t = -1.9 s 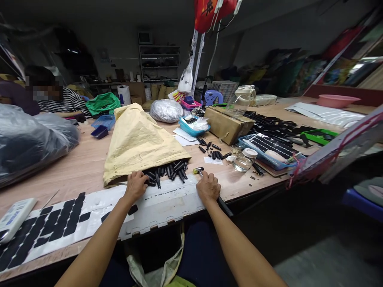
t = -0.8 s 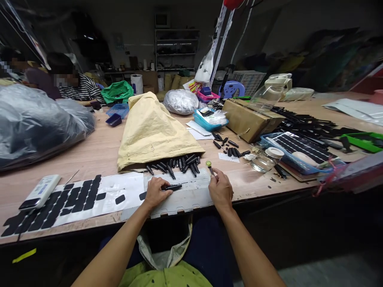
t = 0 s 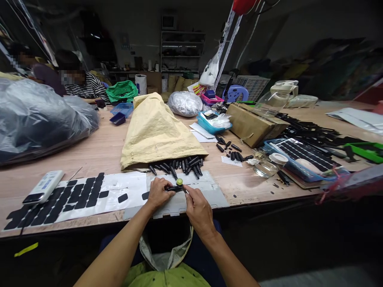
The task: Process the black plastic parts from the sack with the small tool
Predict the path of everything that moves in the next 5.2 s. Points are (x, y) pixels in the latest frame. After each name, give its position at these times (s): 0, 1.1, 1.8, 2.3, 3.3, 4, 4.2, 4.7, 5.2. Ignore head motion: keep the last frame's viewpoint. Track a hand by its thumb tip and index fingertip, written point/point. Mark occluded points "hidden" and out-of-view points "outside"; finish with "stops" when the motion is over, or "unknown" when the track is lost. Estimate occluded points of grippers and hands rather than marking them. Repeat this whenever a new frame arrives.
small yellow-faced hammer: (186, 192) (227, 178) (226, 178) (226, 179) (184, 193) (224, 179) stops
black plastic part: (174, 188) (176, 226) hidden hidden hidden hidden hidden hidden hidden
black plastic part: hidden hidden (150, 167) (170, 188) (172, 188) (173, 198) (172, 222) hidden hidden
black plastic part: hidden hidden hidden hidden hidden hidden hidden (174, 172) (176, 185)
left hand: (173, 192)/(173, 189) (172, 231)/(176, 224) (153, 171)/(150, 174) (174, 191)/(173, 187) (173, 191)/(172, 188) (177, 203)/(176, 198) (171, 229)/(175, 221) (170, 172)/(178, 170) (175, 187)/(177, 184)
right hand: (189, 194)/(183, 185) (225, 177)/(225, 172) (224, 177)/(225, 172) (226, 178)/(224, 172) (189, 195)/(182, 186) (221, 178)/(220, 171) stops

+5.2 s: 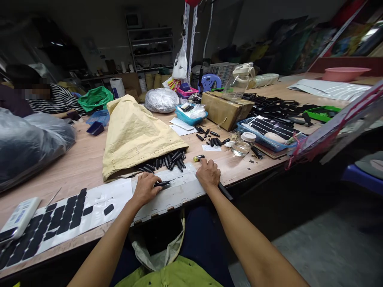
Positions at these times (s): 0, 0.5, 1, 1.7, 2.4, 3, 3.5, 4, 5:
small yellow-faced hammer: (205, 167) (194, 169) (168, 192) (205, 168) (202, 165) (202, 165) (202, 166) (182, 177) (193, 172)
black plastic part: hidden hidden hidden hidden hidden (150, 172) (161, 189) stops
left hand: (160, 186)/(162, 183) (159, 191)/(159, 188) (160, 192)/(160, 188) (163, 193)/(161, 189) (160, 233)/(163, 221) (149, 174)/(154, 172) (162, 192)/(161, 186) stops
right hand: (202, 167)/(202, 160) (194, 171)/(191, 164) (171, 192)/(164, 185) (204, 167)/(201, 161) (200, 164)/(199, 159) (200, 164)/(199, 158) (200, 164)/(199, 159) (182, 177)/(179, 170) (194, 174)/(191, 168)

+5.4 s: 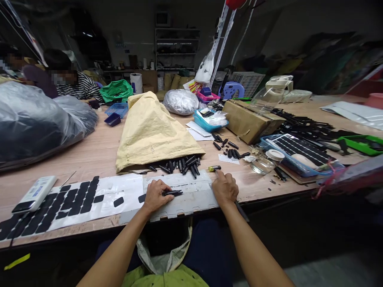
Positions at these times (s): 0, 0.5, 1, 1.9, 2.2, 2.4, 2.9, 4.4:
small yellow-faced hammer: (220, 179) (221, 179) (219, 179) (219, 180) (187, 188) (180, 194) (185, 194) (221, 179)
black plastic part: (172, 193) (164, 216) hidden hidden hidden hidden hidden hidden
black plastic part: hidden hidden (151, 168) (172, 187) (172, 188) (171, 189) (172, 188) (176, 199)
left hand: (172, 195)/(172, 191) (173, 219)/(173, 211) (151, 170)/(152, 167) (170, 191)/(171, 188) (171, 191)/(171, 187) (171, 191)/(172, 188) (171, 192)/(172, 189) (175, 202)/(176, 197)
right hand: (219, 178)/(218, 171) (218, 178)/(218, 171) (218, 178)/(218, 170) (218, 179)/(216, 171) (190, 189)/(184, 180) (183, 196)/(177, 186) (189, 195)/(182, 185) (217, 178)/(217, 171)

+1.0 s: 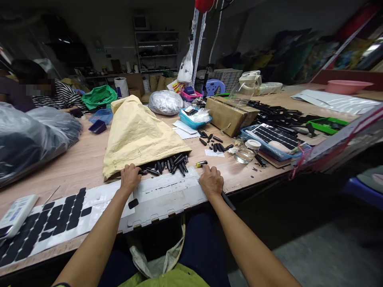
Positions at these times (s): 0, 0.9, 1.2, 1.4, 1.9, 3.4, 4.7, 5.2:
small yellow-faced hammer: (207, 174) (207, 175) (175, 187) (169, 194) (174, 193) (208, 174) stops
black plastic part: (141, 172) (163, 188) (163, 190) (162, 190) (162, 190) (167, 199) hidden hidden
left hand: (140, 174)/(142, 171) (161, 192)/(161, 189) (162, 192)/(162, 189) (161, 193)/(162, 190) (162, 193)/(162, 190) (165, 202)/(166, 198) (159, 191)/(159, 185) (159, 196)/(159, 194)
right hand: (205, 173)/(205, 166) (206, 174)/(204, 167) (178, 187)/(172, 180) (172, 196)/(166, 187) (178, 193)/(171, 185) (205, 173)/(205, 166) stops

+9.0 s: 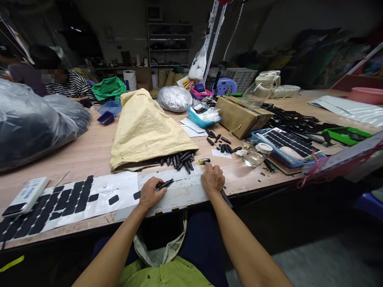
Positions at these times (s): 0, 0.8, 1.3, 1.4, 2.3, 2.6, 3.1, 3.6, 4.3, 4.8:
small yellow-faced hammer: (209, 171) (171, 191) (184, 182) (200, 175) (212, 169) (212, 169) (211, 169) (211, 169) (194, 173) (168, 190)
black plastic part: (165, 184) (164, 185) (165, 185) (165, 185) (166, 219) hidden hidden hidden hidden hidden
black plastic part: hidden hidden hidden hidden hidden hidden (153, 166) (158, 175) (162, 185) (160, 185)
left hand: (164, 188)/(164, 184) (163, 188)/(164, 186) (163, 189)/(164, 186) (163, 189)/(163, 185) (161, 223)/(164, 216) (154, 233)/(160, 231) (149, 167)/(153, 162) (160, 176)/(160, 174) (160, 188)/(160, 186) (161, 188)/(160, 185)
right hand: (208, 171)/(206, 164) (175, 193)/(168, 184) (187, 185)/(182, 177) (201, 177)/(197, 170) (209, 167)/(210, 163) (210, 167)/(211, 163) (210, 167)/(210, 164) (210, 167)/(210, 163) (192, 174)/(190, 169) (170, 190)/(164, 182)

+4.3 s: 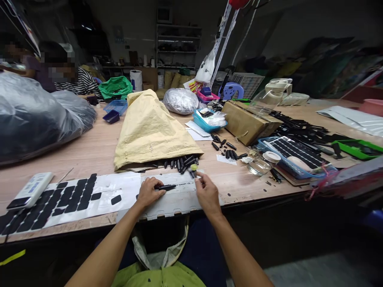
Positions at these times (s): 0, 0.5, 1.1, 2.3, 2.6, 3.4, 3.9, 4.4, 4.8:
small yellow-faced hammer: (199, 178) (171, 193) (201, 179) (219, 177) (218, 177) (218, 177) (218, 178) (221, 177) (196, 190)
black plastic part: (165, 187) (163, 188) (165, 188) (167, 225) hidden hidden hidden hidden hidden
black plastic part: hidden hidden hidden hidden hidden (165, 178) (166, 186) stops
left hand: (163, 190)/(163, 188) (163, 190)/(163, 188) (162, 190)/(164, 187) (163, 231)/(166, 222) (160, 200)/(162, 193) (167, 180)/(165, 180) (165, 188)/(166, 184) stops
right hand: (197, 178)/(194, 173) (174, 193)/(168, 185) (200, 181)/(197, 173) (215, 176)/(217, 171) (214, 176)/(216, 171) (215, 176)/(216, 170) (215, 177)/(216, 171) (221, 178)/(219, 172) (195, 190)/(193, 182)

